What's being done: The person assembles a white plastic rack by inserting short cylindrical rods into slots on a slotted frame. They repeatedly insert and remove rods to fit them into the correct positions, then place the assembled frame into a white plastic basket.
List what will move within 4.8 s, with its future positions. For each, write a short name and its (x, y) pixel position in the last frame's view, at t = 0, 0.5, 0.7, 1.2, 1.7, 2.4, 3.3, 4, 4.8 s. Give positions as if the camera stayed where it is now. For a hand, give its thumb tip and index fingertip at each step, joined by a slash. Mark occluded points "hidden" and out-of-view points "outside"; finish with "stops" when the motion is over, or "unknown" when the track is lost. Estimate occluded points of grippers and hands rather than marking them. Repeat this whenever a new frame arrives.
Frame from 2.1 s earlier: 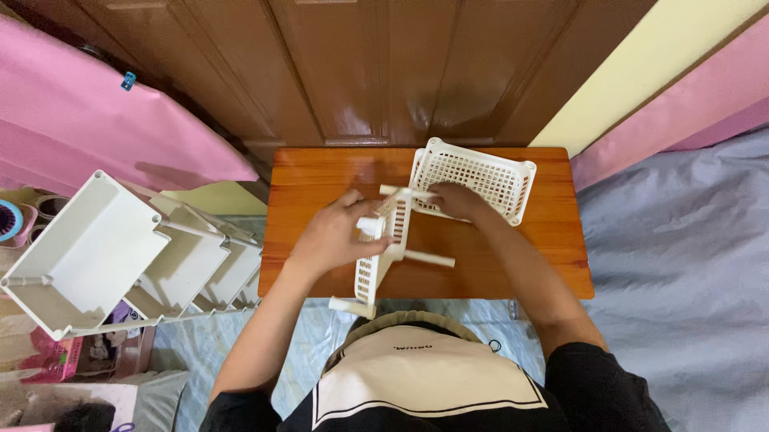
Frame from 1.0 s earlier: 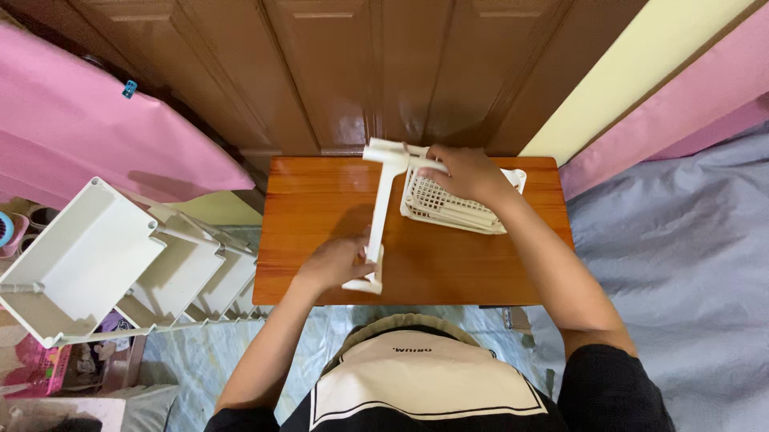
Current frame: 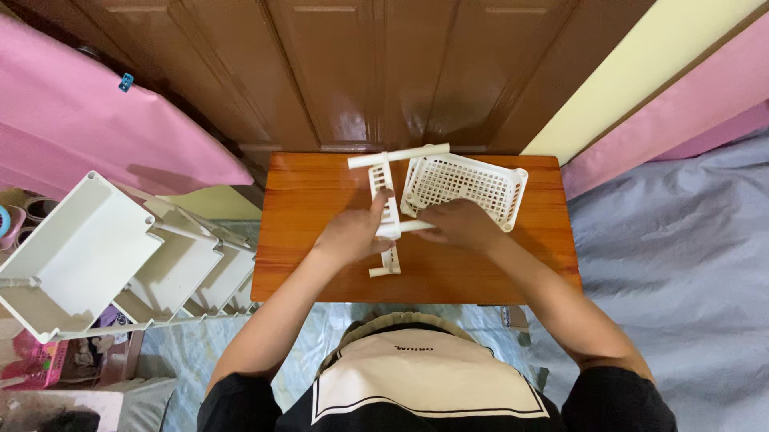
white plastic rod: (429, 224) (432, 238) (436, 239) (431, 241) stops
white plastic rod: (418, 151) (419, 162) stops
left hand: (387, 245)/(385, 193) (398, 259)/(403, 215) (400, 261)/(405, 217) (393, 262)/(394, 197) (393, 261)/(395, 196) (391, 263)/(395, 196) stops
right hand: (421, 233)/(424, 222) (416, 246)/(432, 248) (415, 239)/(442, 256) (414, 244)/(433, 251) (416, 245)/(431, 250) (411, 247)/(434, 252) (410, 238)/(440, 257) (415, 256)/(436, 242) (410, 241)/(441, 254)

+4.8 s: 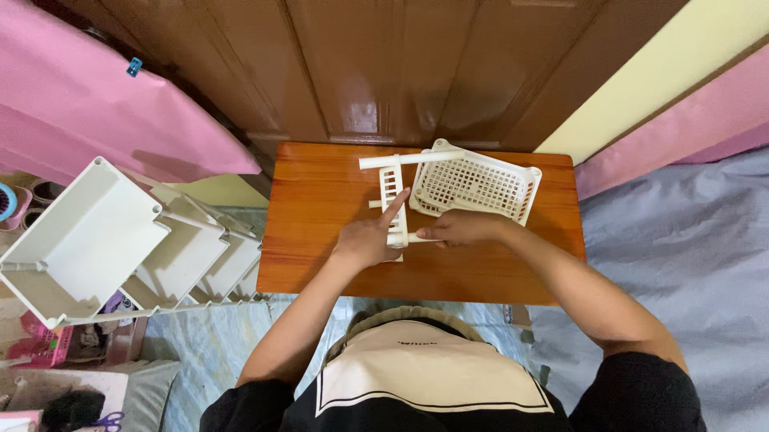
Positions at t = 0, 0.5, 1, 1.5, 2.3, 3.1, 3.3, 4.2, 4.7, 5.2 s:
right hand: (419, 235)/(450, 249) (423, 247)/(442, 237) (418, 236)/(444, 260) (421, 249)/(436, 242) (420, 242)/(433, 243) (423, 250)/(445, 236) (423, 250)/(447, 239) (423, 247)/(438, 247) (423, 249)/(442, 238) (421, 247)/(431, 238)

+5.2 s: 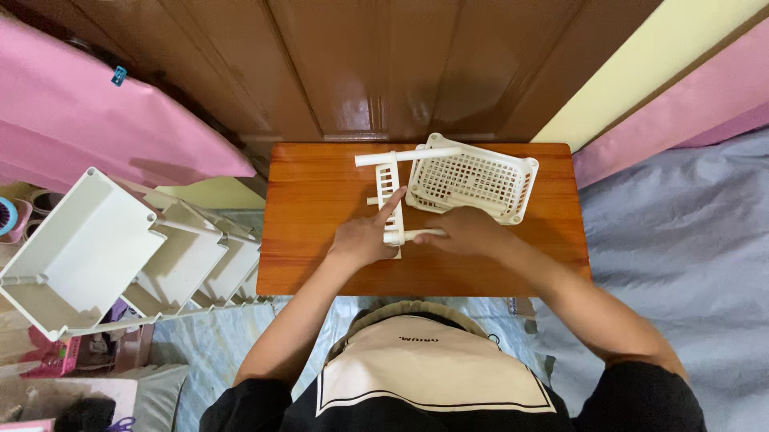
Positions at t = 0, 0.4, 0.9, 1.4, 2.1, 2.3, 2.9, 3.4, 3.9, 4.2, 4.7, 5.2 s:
white slotted tray with short legs: (389, 203) (389, 205) (391, 204) (393, 205) (390, 203) (390, 204) (393, 205) (395, 204) (394, 205) (394, 212) (388, 225) (381, 211)
white plastic rod: (433, 234) (432, 235) (432, 233) (439, 237) (463, 227) (467, 211) (475, 190) (474, 195) (474, 195) hidden hidden hidden
white plastic rod: (429, 154) (429, 153) (428, 152) (429, 153) (428, 151) (427, 152) (431, 153) (432, 154) (429, 156) (433, 166) (428, 181) (431, 206)
left hand: (394, 254)/(402, 187) (394, 254)/(401, 188) (395, 256)/(403, 187) (398, 253)/(404, 186) (394, 257)/(400, 187) (395, 257)/(401, 187) (401, 256)/(405, 188) (403, 257)/(405, 189) (403, 259)/(405, 190) (413, 271)/(407, 202) (407, 207)/(385, 157) (408, 229)/(396, 198)
right hand: (420, 244)/(430, 234) (411, 237)/(437, 244) (418, 245)/(440, 234) (438, 240)/(439, 228) (462, 233)/(464, 222) (469, 221)/(478, 207) (484, 192)/(484, 182) (478, 178)/(478, 171) (418, 157)/(424, 150) (422, 174)/(435, 170) (420, 192)/(436, 184) (421, 219)/(429, 206)

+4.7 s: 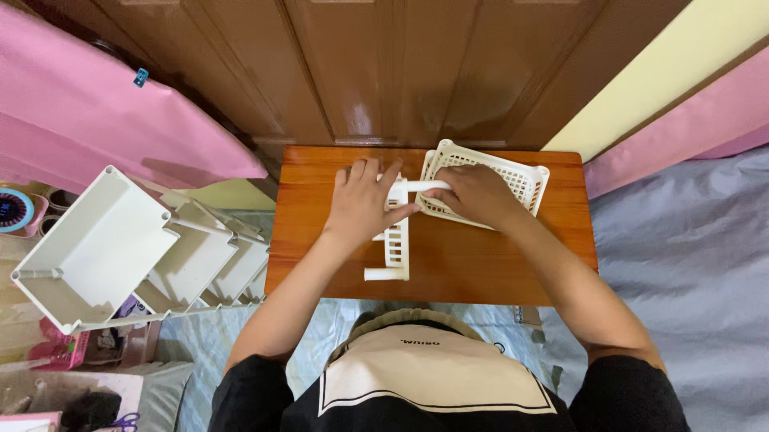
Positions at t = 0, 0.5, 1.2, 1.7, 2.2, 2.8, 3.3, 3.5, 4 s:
white slotted tray with short legs: (396, 228) (389, 214) (391, 214) (390, 223) (382, 218) (396, 232) (395, 217) (395, 211) (394, 224)
white plastic rod: (437, 186) (439, 211) (435, 224) (435, 224) (432, 226) (439, 223) (443, 234) (443, 228) (439, 221)
left hand: (415, 210)/(395, 161) (415, 232)/(405, 202) (405, 240)/(393, 216) (402, 241)/(394, 214) (402, 241)/(392, 218) (410, 243)/(401, 219) (412, 245)/(403, 219) (409, 242)/(401, 215) (409, 240)/(401, 213)
right hand: (429, 196)/(444, 189) (428, 223)/(436, 211) (416, 234)/(426, 229) (417, 235)/(422, 218) (407, 220)/(446, 241) (417, 236)/(436, 218) (422, 223)/(451, 246) (420, 228)/(434, 235) (420, 232)/(433, 218)

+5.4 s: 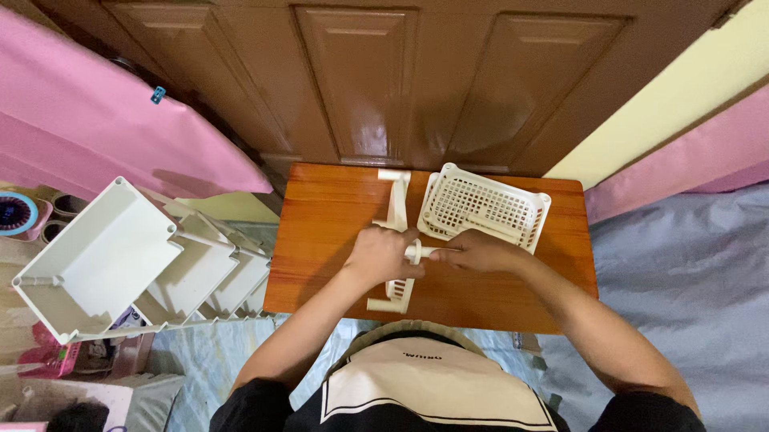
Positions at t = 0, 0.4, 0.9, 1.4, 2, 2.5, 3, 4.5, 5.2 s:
white slotted tray with short legs: (400, 242) (401, 244) (400, 242) (402, 250) (395, 238) (398, 249) (379, 226) (390, 223) (399, 222)
white plastic rod: (449, 253) (447, 245) (450, 251) (448, 248) (446, 252) (444, 245) (503, 208) hidden hidden
left hand: (417, 271)/(410, 241) (418, 263)/(408, 237) (417, 268)/(411, 240) (414, 266)/(407, 236) (413, 267)/(404, 239) (410, 262)/(400, 234) (392, 248)/(378, 220) (409, 283)/(390, 256) (407, 305)/(393, 278)
right hand: (433, 256)/(450, 263) (432, 258)/(448, 238) (436, 252)/(465, 269) (435, 261)/(454, 244) (433, 252)/(454, 264) (441, 251)/(457, 238) (500, 213)/(511, 207) (445, 193)/(446, 180) (421, 156)/(418, 159)

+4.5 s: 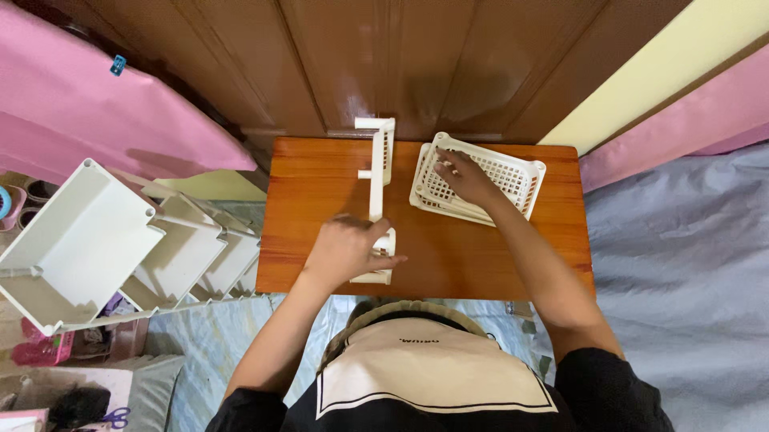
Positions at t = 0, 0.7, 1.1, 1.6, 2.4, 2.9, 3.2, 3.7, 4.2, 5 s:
white slotted tray with short legs: (381, 198) (391, 197) (397, 203) (396, 203) (393, 195) (379, 197) (369, 205) (372, 203) stops
left hand: (402, 260)/(382, 232) (401, 282)/(386, 255) (376, 276)/(379, 232) (345, 251)/(357, 208) (315, 202)/(337, 194) (325, 179)/(347, 173) (362, 188)/(359, 179) (364, 177)/(357, 178) (374, 171)/(366, 174) (371, 172)/(360, 175)
right hand: (437, 166)/(438, 152) (412, 127)/(409, 130) (425, 139)/(430, 144) (450, 159)/(460, 170) (475, 187)/(474, 188) (460, 208)/(455, 208) (444, 200)/(439, 203) (393, 218)/(415, 241) (407, 233)/(414, 237) (406, 218)/(414, 230)

